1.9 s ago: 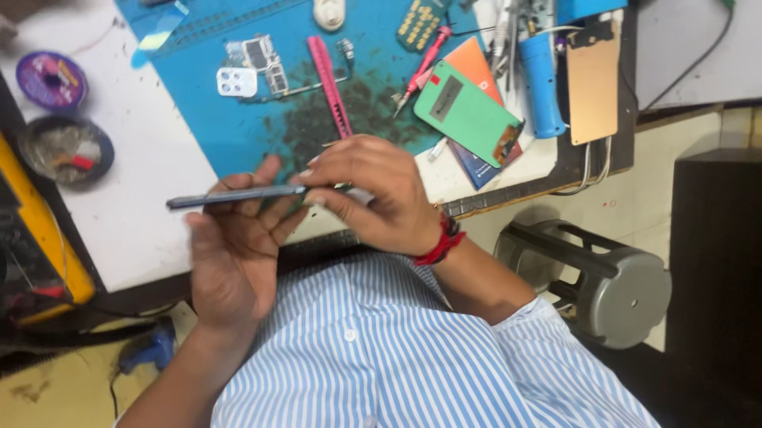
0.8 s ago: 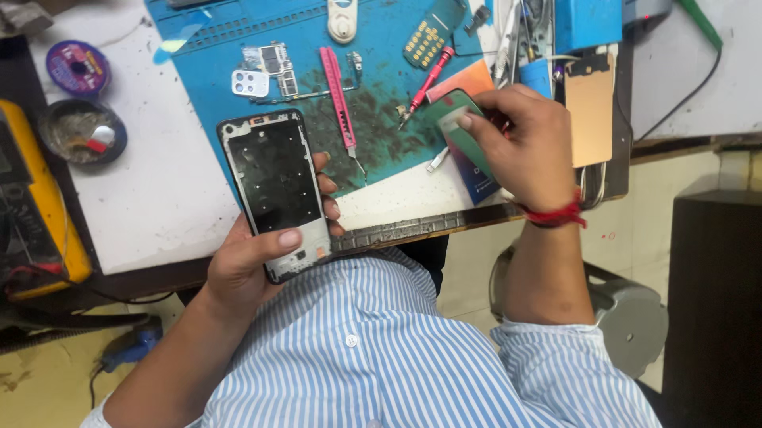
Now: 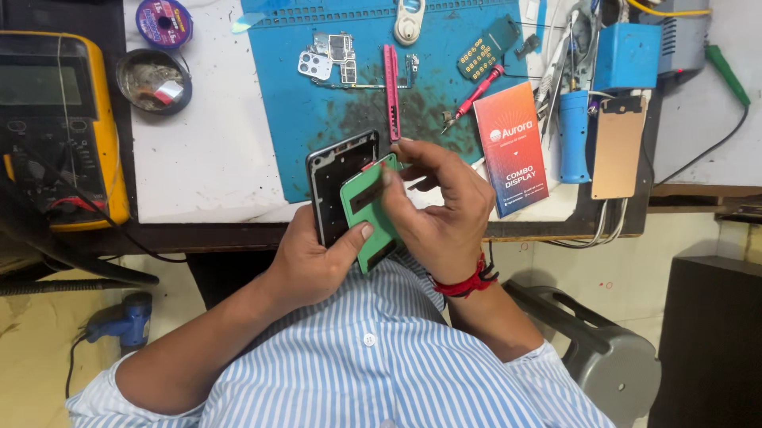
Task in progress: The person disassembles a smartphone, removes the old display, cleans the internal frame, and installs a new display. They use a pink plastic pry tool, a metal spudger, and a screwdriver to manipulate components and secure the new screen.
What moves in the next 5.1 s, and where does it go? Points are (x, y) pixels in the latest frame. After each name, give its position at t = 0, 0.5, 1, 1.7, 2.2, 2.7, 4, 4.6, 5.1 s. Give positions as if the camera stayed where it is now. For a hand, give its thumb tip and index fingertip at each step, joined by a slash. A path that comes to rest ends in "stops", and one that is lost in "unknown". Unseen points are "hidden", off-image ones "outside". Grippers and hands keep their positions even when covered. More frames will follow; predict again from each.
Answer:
smartphone body without display: (333, 196) (313, 196) (239, 169) (276, 139) (232, 94) (181, 146) (187, 198) (217, 187) (217, 195)
green-backed replacement display: (374, 214) (360, 217) (321, 179) (525, 91) (439, 187) stops
left hand: (366, 229)/(374, 211) (353, 226)/(362, 208) (308, 200)/(314, 169) (214, 140)/(305, 107) (208, 94)/(237, 52) (205, 161)/(179, 115) (207, 224)/(177, 166) (248, 215)/(209, 154) (192, 205)/(223, 161)
right hand: (388, 172)/(407, 139) (387, 173)/(397, 163) (417, 221)/(407, 194) (546, 127)/(565, 115) (325, 177)/(357, 168) (278, 196)/(293, 203) (259, 226)/(266, 226) (278, 224)/(275, 221) (297, 226)/(324, 231)

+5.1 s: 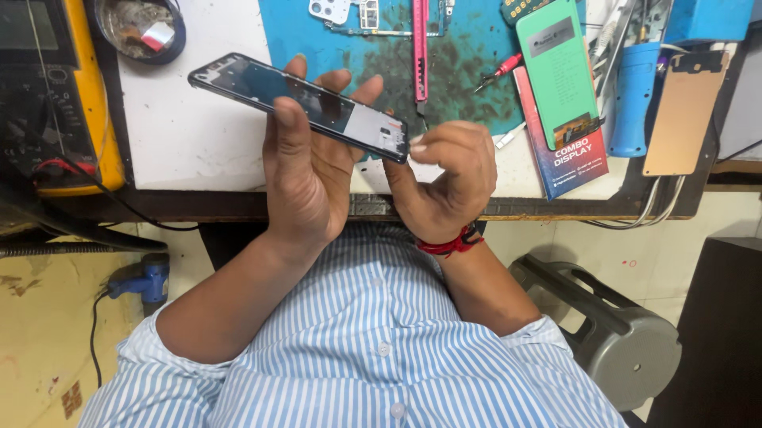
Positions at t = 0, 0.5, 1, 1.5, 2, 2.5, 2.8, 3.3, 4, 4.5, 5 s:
smartphone body without display: (304, 105) (288, 119) (296, 150) (318, 167) (284, 158) (294, 159) (244, 144) (263, 144) (262, 137) (256, 149) (255, 163)
white cleaning toothbrush: hidden hidden hidden hidden hidden hidden hidden hidden (737, 92) (402, 207) (394, 201)
left hand: (281, 112)/(305, 70) (313, 134)/(304, 82) (270, 152)/(327, 117) (275, 170)/(345, 136) (329, 183)/(298, 118) (358, 211)/(312, 110) (287, 185)/(267, 101) (283, 194)/(290, 103) (252, 167)/(301, 99) (229, 171)/(289, 118) (224, 185)/(292, 133)
right hand: (381, 147)/(419, 148) (372, 166)/(391, 168) (351, 194)/(386, 196) (354, 197)/(393, 204) (349, 201)/(375, 207) (357, 206)/(382, 204) (381, 202)/(402, 194) (590, 47)/(615, 46) (675, 108)/(692, 70) (409, 218)/(409, 199) (396, 213)/(397, 203)

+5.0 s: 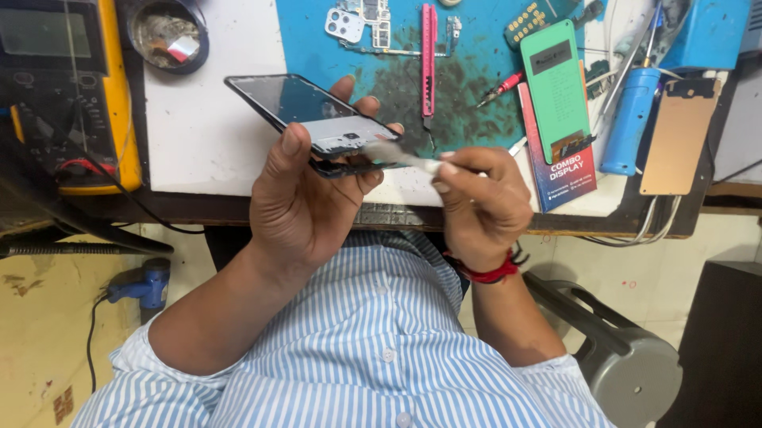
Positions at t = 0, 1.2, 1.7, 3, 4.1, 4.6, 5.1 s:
smartphone body without display: (313, 117) (316, 146) (305, 168) (319, 132) (235, 177) (311, 128) (305, 130)
white cleaning toothbrush: (438, 169) (424, 202) (402, 221) (411, 192) (472, 61) stops
metal tweezers: hidden hidden hidden hidden hidden (633, 49) (586, 205)
left hand: (287, 132)/(346, 93) (287, 170)/(346, 113) (296, 205)/(325, 132) (283, 160)/(349, 107) (342, 214)/(242, 120) (274, 155)/(326, 104) (260, 149)/(341, 102)
right hand: (439, 182)/(442, 169) (419, 218)/(433, 198) (396, 230)/(400, 218) (422, 202)/(423, 197) (462, 179)/(478, 160) (637, 90)/(650, 70) (517, 194)/(546, 180)

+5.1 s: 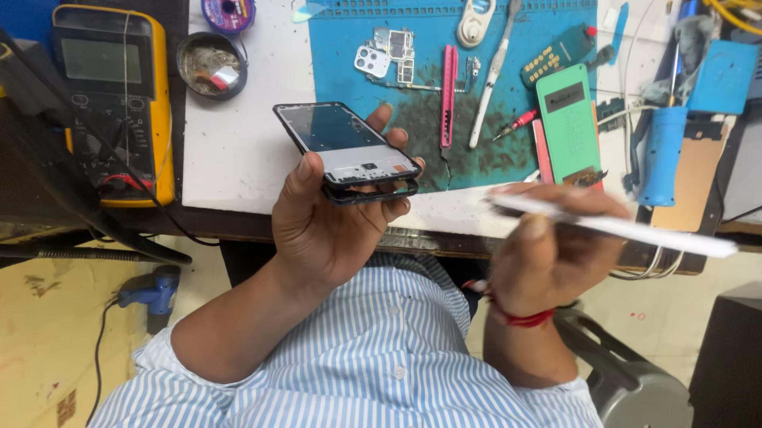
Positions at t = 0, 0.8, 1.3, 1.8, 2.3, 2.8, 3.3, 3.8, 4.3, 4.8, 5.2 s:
smartphone body without display: (345, 143) (343, 153) (355, 157) (368, 162) (364, 166) (352, 166) (365, 171) (363, 174) (356, 172) (343, 175) (369, 181)
metal tweezers: (607, 224) (506, 276) (497, 237) (479, 208) (517, 262) (504, 292) (487, 237) (510, 265) (496, 283) (501, 249) (483, 227)
left hand: (306, 157)/(378, 119) (320, 181)/(371, 119) (317, 179)/(371, 132) (327, 180)/(382, 137) (326, 183)/(380, 137) (330, 198)/(378, 132) (322, 190)/(375, 146) (323, 192)/(376, 150) (322, 189)/(381, 140) (326, 208)/(374, 141) (330, 200)/(390, 154)
right hand: (541, 211)/(569, 200) (453, 247)/(485, 231) (463, 234)/(465, 226) (476, 212)/(463, 206) (496, 256)/(501, 240) (457, 265)/(478, 253) (467, 241)/(465, 228) (488, 259)/(496, 243) (454, 264)/(478, 250) (465, 244)/(471, 232) (472, 233)/(465, 224)

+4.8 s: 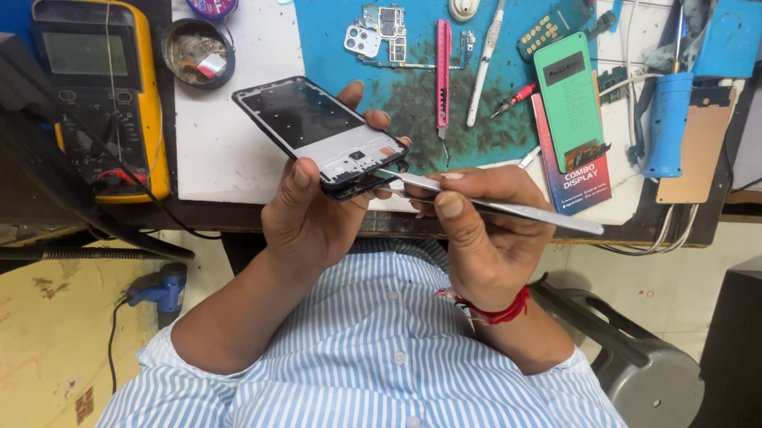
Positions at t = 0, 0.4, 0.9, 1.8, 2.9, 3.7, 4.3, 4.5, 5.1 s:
smartphone body without display: (319, 132) (347, 136) (343, 139) (383, 246) (332, 151) (329, 136) (346, 140) (340, 140) (328, 137)
metal tweezers: (488, 202) (469, 181) (526, 247) (569, 211) (500, 275) (507, 212) (537, 218) (519, 249) (507, 266)
left hand: (301, 163)/(353, 97) (305, 155)/(369, 109) (304, 157)/(369, 115) (391, 290)/(485, 180) (325, 180)/(364, 113) (317, 159)/(369, 110) (318, 160)/(386, 113) (316, 164)/(380, 112) (320, 173)/(365, 105)
right hand: (450, 199)/(457, 187) (457, 188)/(451, 181) (495, 235)/(512, 216) (541, 192)/(560, 175) (446, 245)/(466, 232) (457, 203)/(460, 191) (520, 223)/(512, 202) (481, 238)/(504, 216) (456, 239)/(488, 220)

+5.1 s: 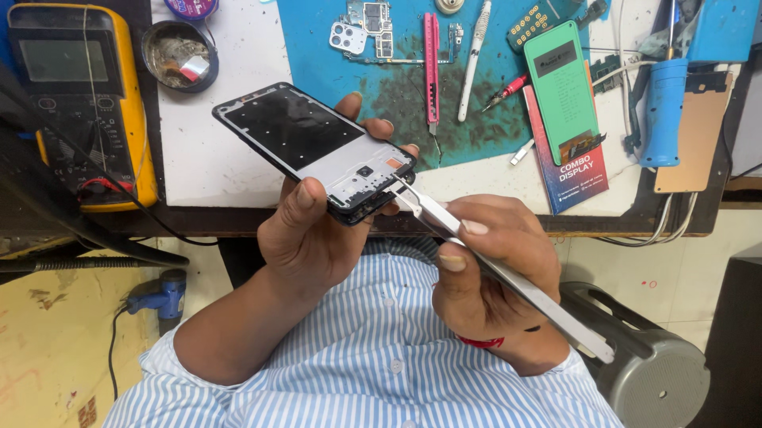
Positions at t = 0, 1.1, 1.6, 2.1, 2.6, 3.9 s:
smartphone body without display: (317, 146) (333, 143) (341, 145) (335, 140) (328, 145) (290, 175)
metal tweezers: (500, 270) (515, 209) (491, 183) (497, 190) (469, 213) (466, 68)
left hand: (310, 183)/(354, 112) (310, 173)/(375, 119) (305, 171)/(357, 121) (294, 163)/(370, 123) (312, 201)/(360, 112) (374, 260)/(350, 139)
right hand: (449, 244)/(480, 224) (455, 209)/(470, 196) (465, 195)/(464, 185) (483, 206)/(478, 189) (427, 200)/(450, 185) (480, 94)/(513, 59)

